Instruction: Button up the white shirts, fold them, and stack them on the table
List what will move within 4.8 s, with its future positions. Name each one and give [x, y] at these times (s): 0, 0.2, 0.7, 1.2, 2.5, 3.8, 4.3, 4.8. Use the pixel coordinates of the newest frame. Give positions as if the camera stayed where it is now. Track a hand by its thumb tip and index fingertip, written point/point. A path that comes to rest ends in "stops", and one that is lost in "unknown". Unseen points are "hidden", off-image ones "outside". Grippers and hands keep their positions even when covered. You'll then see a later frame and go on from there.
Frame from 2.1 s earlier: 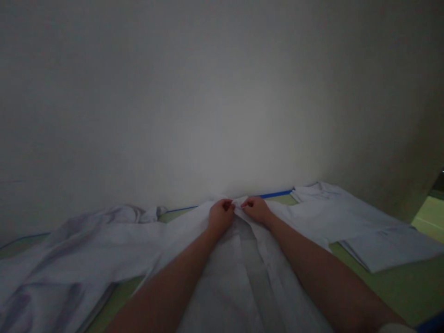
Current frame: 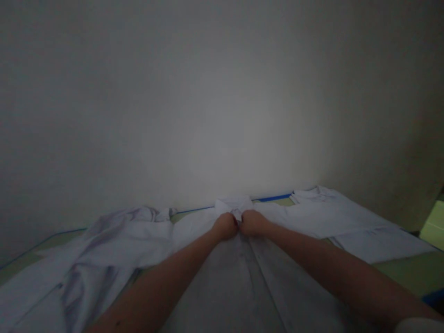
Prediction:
white long-sleeved button-up shirt: [241, 279] [240, 284] [241, 285] [239, 289] [239, 293] [237, 292] [240, 305] [239, 303]
left hand: [235, 227]/[236, 230] [235, 230]/[237, 233] [237, 233]/[239, 234] [239, 237]/[236, 232] [233, 240]/[232, 238] [232, 258]/[230, 223] [238, 262]/[238, 267] [236, 258]/[237, 263]
right hand: [243, 229]/[244, 226] [241, 224]/[242, 225] [245, 229]/[245, 235] [244, 233]/[243, 239] [242, 239]/[241, 240] [243, 239]/[244, 227] [246, 266]/[253, 259] [250, 259]/[255, 255]

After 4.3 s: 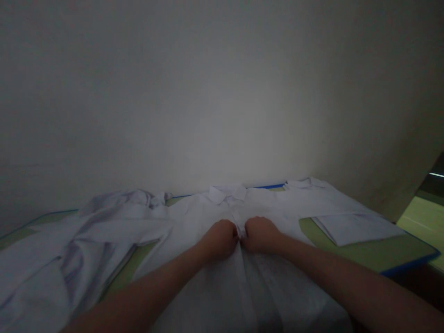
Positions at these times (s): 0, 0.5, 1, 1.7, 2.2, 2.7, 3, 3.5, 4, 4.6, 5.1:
white long-sleeved button-up shirt: [237, 273] [237, 271] [239, 272] [237, 265] [240, 259] [240, 255] [241, 254] [242, 255] [242, 261] [246, 259] [245, 246]
left hand: [236, 237]/[236, 242] [234, 234]/[234, 238] [236, 229]/[237, 234] [237, 227]/[239, 231] [237, 227]/[236, 223] [237, 225]/[238, 222] [235, 223]/[237, 220] [238, 224]/[238, 216] [241, 231]/[243, 229] [237, 267]/[241, 224] [239, 232]/[236, 209]
right hand: [243, 241]/[250, 236] [247, 235]/[251, 233] [248, 225]/[249, 223] [246, 223]/[247, 226] [245, 228]/[246, 235] [244, 227]/[244, 229] [246, 224]/[245, 226] [246, 224]/[246, 225] [251, 229]/[247, 231] [265, 246]/[263, 219] [256, 215]/[256, 206]

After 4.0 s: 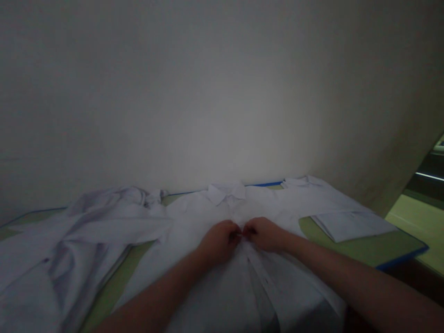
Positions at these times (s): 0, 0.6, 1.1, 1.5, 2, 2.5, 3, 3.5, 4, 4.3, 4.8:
white long-sleeved button-up shirt: [240, 273] [245, 271] [242, 256] [245, 266] [248, 270] [243, 273] [240, 270] [238, 271] [240, 271] [241, 270] [245, 271]
left hand: [239, 239]/[242, 237] [236, 279]/[240, 232] [236, 240]/[234, 215] [242, 261]/[243, 264] [243, 262]/[242, 260] [241, 262]/[241, 267] [242, 265]/[240, 255] [242, 259]/[239, 256] [239, 265]/[243, 259] [245, 282]/[246, 264] [253, 288]/[248, 265]
right hand: [250, 237]/[245, 239] [265, 255]/[262, 226] [255, 221]/[254, 212] [255, 261]/[259, 256] [259, 254]/[260, 259] [249, 258]/[250, 265] [247, 268]/[247, 274] [248, 271]/[245, 267] [252, 269]/[250, 271] [254, 294]/[261, 278] outside

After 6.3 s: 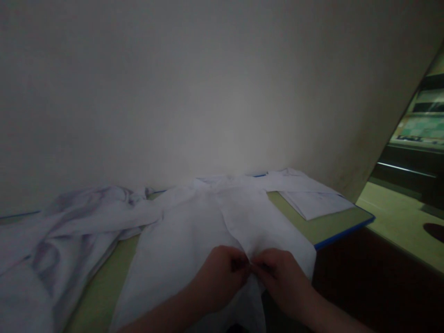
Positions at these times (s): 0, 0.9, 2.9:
left hand: [245, 272]/[246, 282] [243, 276]/[243, 262] [252, 276]/[253, 277]
right hand: [254, 267]/[252, 277] [257, 278]/[254, 290] unknown

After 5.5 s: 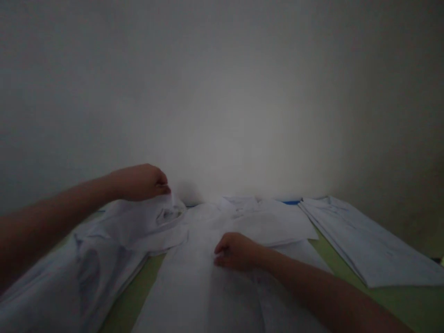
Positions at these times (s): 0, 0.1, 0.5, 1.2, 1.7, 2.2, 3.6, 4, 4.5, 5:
white long-sleeved button-up shirt: [243, 276] [241, 273] [244, 255] [244, 250] [245, 246] [245, 243] [247, 236] [248, 233] [248, 231] [249, 229]
right hand: [218, 259]/[218, 251] [224, 244]/[223, 239] [242, 223]/[240, 218] [249, 214]/[250, 204] [250, 209]/[253, 206] [250, 207]/[249, 204] [249, 207]/[248, 205] [253, 199]/[253, 198] [255, 197]/[254, 196] [256, 201]/[253, 195]

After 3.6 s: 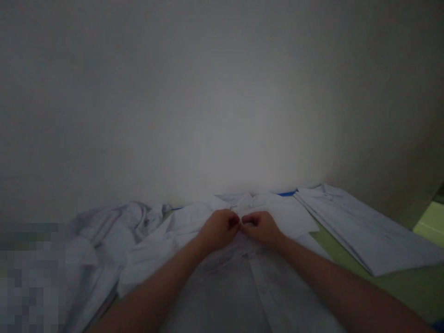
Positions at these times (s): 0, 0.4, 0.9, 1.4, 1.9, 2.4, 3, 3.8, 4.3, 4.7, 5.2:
white long-sleeved button-up shirt: [241, 270] [242, 265] [243, 262] [243, 259] [243, 256] [244, 254] [245, 254] [246, 256] stops
left hand: [238, 227]/[239, 229] [243, 222]/[240, 226] [243, 220]/[243, 222] [243, 219]/[246, 221] [244, 218]/[248, 217] [244, 219]/[247, 216] [243, 208]/[243, 209] [249, 219]/[244, 214] [216, 180]/[210, 181] [251, 220]/[249, 214] [238, 208]/[238, 203]
right hand: [243, 229]/[241, 225] [246, 218]/[247, 216] [249, 214]/[247, 214] [250, 220]/[245, 213] [251, 215]/[250, 212] [248, 212]/[247, 208] [248, 212]/[247, 199] [250, 201]/[249, 205] [229, 243]/[228, 237] [272, 181]/[266, 186] [239, 215]/[245, 222]

